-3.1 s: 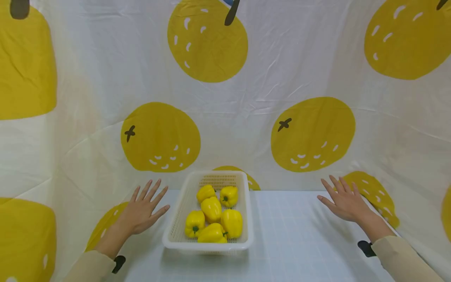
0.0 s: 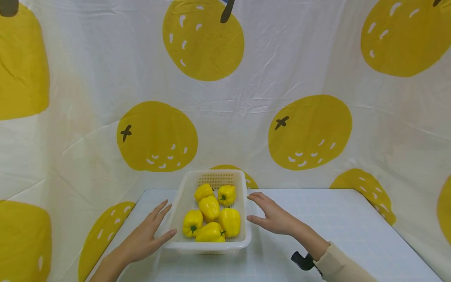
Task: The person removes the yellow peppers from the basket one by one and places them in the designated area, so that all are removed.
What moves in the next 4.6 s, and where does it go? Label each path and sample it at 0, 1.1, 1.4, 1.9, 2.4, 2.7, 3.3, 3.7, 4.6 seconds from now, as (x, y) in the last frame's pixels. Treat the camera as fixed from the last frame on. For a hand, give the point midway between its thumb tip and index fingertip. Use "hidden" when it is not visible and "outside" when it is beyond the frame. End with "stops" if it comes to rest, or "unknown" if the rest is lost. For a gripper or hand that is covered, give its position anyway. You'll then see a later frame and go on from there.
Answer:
yellow bell pepper: (230, 222) (230, 222) (227, 222) (224, 221) (223, 221) (224, 218) (228, 208) (235, 201) (256, 191)
right hand: (246, 210) (225, 221) (222, 224) (220, 225) (220, 224) (220, 220) (227, 205) (236, 198) (259, 188)

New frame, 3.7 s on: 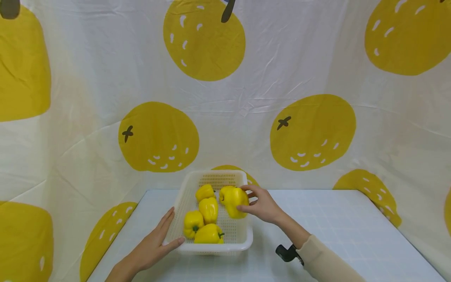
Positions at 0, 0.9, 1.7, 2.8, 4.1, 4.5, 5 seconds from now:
yellow bell pepper: (236, 202) (258, 192) (263, 192) stops
right hand: (237, 200) (261, 189) (265, 189) (272, 190) (273, 195) (268, 202) (255, 208)

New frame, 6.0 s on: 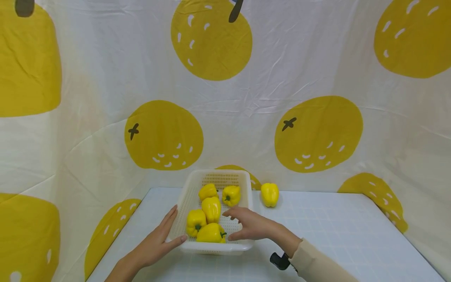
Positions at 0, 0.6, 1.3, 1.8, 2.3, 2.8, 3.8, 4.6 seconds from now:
yellow bell pepper: (211, 234) (211, 234) (209, 234) (207, 230) (212, 219) (222, 210) (260, 192) (286, 193)
right hand: (224, 229) (217, 236) (213, 237) (211, 231) (215, 217) (223, 204) (261, 187) (287, 185)

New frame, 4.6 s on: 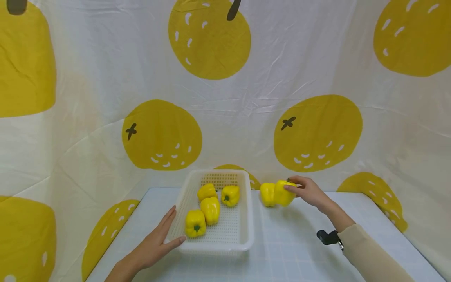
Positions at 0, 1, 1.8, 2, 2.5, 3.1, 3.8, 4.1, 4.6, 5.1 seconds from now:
right hand: (286, 185) (292, 192) (294, 190) (293, 191) (298, 192) (293, 190) (259, 192) (240, 192) (217, 196) (212, 203)

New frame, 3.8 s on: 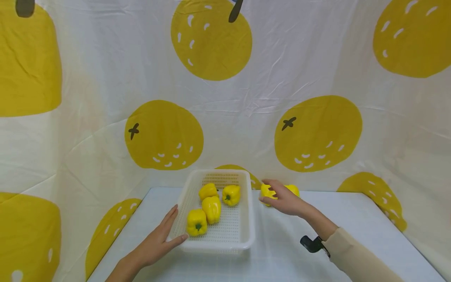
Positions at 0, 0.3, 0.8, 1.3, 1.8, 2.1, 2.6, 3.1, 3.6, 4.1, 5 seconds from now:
yellow bell pepper: (211, 210) (211, 210) (211, 210) (211, 210) (210, 210) (209, 210) (211, 205) (217, 198) (227, 197) (245, 197) (289, 193)
right hand: (259, 191) (241, 191) (219, 195) (213, 203) (210, 203) (209, 203) (211, 199) (217, 191) (228, 188) (245, 189) (290, 186)

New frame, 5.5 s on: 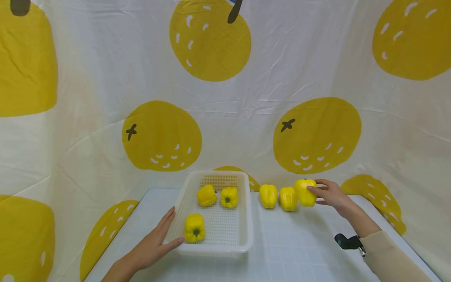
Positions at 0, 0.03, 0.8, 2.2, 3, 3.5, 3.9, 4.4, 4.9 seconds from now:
right hand: (312, 186) (313, 186) (319, 189) (324, 192) (292, 192) (263, 196) (236, 207) (207, 215) (193, 223)

